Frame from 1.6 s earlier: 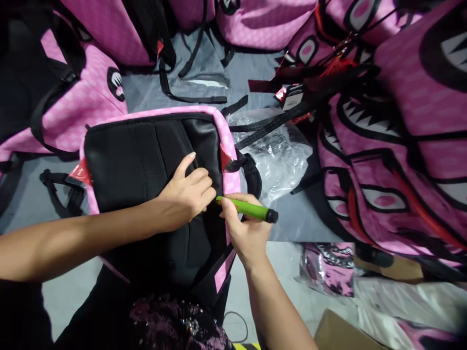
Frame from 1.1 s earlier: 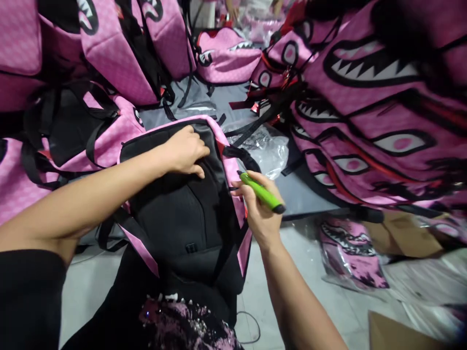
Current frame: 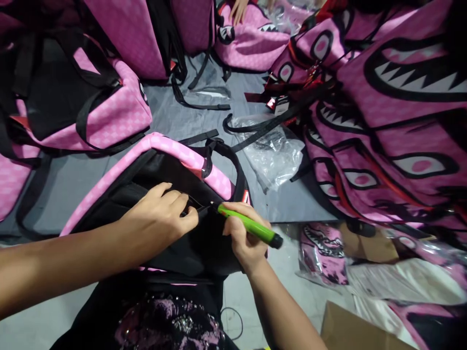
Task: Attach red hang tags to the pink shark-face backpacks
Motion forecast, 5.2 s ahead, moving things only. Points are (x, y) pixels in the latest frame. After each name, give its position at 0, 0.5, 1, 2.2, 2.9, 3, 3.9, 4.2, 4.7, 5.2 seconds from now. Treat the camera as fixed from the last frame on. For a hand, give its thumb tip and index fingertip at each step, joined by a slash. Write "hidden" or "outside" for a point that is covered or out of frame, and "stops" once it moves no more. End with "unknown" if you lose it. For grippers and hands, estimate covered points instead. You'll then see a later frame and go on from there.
green marker pen: (248, 225) (211, 227) (219, 219) (213, 204) (211, 201) (209, 201) (209, 202) (205, 199) (209, 200) (212, 203)
pink shark-face backpack: (168, 209) (175, 225) (178, 224) (173, 215) (169, 216) (170, 215) (173, 210) (171, 207) (173, 205) (176, 207)
left hand: (178, 213)/(190, 211) (188, 182)/(228, 144) (188, 189)/(232, 160) (192, 176)/(219, 149) (195, 173)/(219, 148) (195, 174)/(219, 147) (193, 173)/(217, 147) (199, 177)/(221, 148) stops
right hand: (229, 215)/(223, 207) (198, 221)/(196, 208) (213, 218)/(208, 198) (198, 201)/(194, 193) (197, 200)/(195, 192) (197, 200)/(195, 192) (197, 195)/(196, 193) stops

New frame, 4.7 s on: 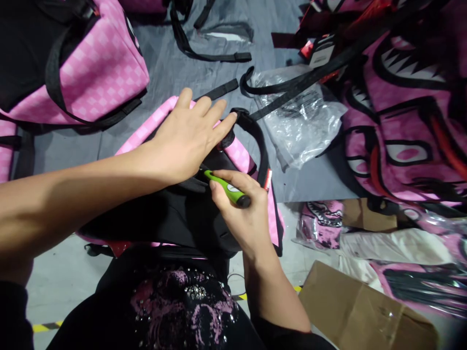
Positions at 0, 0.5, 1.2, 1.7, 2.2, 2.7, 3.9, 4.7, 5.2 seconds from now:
green marker pen: (227, 189) (232, 192) (207, 185) (204, 190) (193, 181) (191, 178) (194, 179) (190, 177) (190, 177)
pink shark-face backpack: (182, 193) (186, 195) (200, 217) (207, 217) (212, 208) (209, 211) (200, 205) stops
left hand: (212, 157)/(240, 117) (211, 160)/(242, 119) (177, 167)/(222, 102) (163, 150)/(216, 106) (151, 146)/(196, 96) (153, 143)/(197, 98) (152, 142)/(193, 100) (153, 139)/(192, 100) (152, 138)/(192, 100)
right hand: (213, 184)/(211, 177) (214, 183)/(211, 177) (194, 183)/(192, 175) (191, 187)/(189, 175) (182, 181)/(179, 169) (180, 178)/(176, 166) (180, 177)/(172, 165) (180, 177)/(172, 164) (176, 179)/(171, 164)

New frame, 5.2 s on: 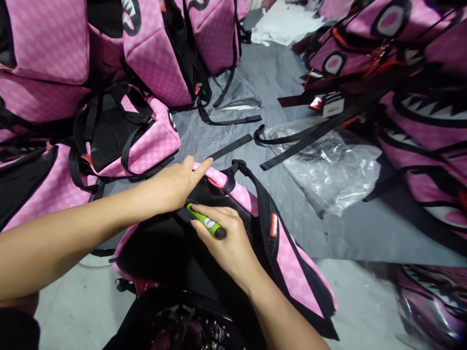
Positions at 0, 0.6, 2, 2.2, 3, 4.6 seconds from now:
green marker pen: (207, 222) (210, 224) (267, 173) (258, 170) hidden hidden
pink shark-face backpack: (217, 248) (218, 241) hidden (207, 240) stops
clear plastic bag: (327, 165) (327, 165) (286, 151) (267, 150) (270, 150) (233, 145)
right hand: (195, 222)/(192, 210) (197, 221)/(194, 209) (266, 173)/(265, 165) (259, 171)/(257, 161) (273, 178)/(265, 166) unknown

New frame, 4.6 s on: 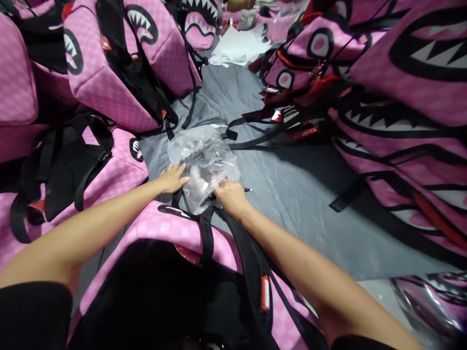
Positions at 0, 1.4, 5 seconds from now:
green marker pen: hidden (208, 317) (198, 245)
pink shark-face backpack: (182, 287) (190, 305) (332, 182)
clear plastic bag: (203, 165) (157, 168) (157, 168)
left hand: (189, 177)/(185, 164) (129, 308)/(136, 281) unknown

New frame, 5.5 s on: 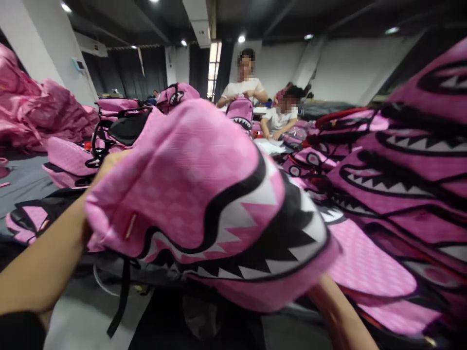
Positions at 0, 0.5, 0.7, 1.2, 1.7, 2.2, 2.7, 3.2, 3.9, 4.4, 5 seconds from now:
green marker pen: (229, 265) (219, 297) (214, 314) (251, 244) (250, 259) (260, 289) (262, 256) (256, 253) stops
pink shark-face backpack: (172, 200) (206, 273) (197, 280) (207, 267) (188, 252) (201, 255) (190, 239) (183, 234) (182, 229) (182, 227) (183, 225)

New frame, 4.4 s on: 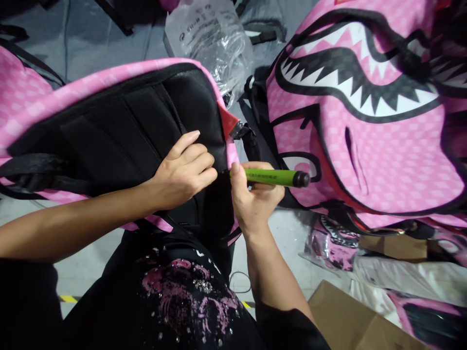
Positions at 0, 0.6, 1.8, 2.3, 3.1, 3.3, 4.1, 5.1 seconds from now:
green marker pen: (271, 177) (272, 178) (272, 244) (267, 235) (250, 206) (251, 196) (230, 186) (223, 188)
pink shark-face backpack: (128, 146) (130, 140) (118, 230) (221, 237) (217, 210) (213, 207) (204, 201) (196, 198)
left hand: (209, 177)/(209, 179) (208, 174)/(208, 179) (185, 192)/(171, 187) (205, 178)/(222, 154) (205, 166)/(252, 123) (209, 163)/(250, 123) (208, 160)/(243, 112) (212, 158)/(240, 114)
right hand: (232, 164)/(233, 172) (237, 165)/(238, 173) (239, 209)/(260, 182) (231, 205)/(235, 198) (231, 199)/(230, 188) (230, 193)/(224, 181) (217, 187)/(213, 178) (212, 186)/(208, 179)

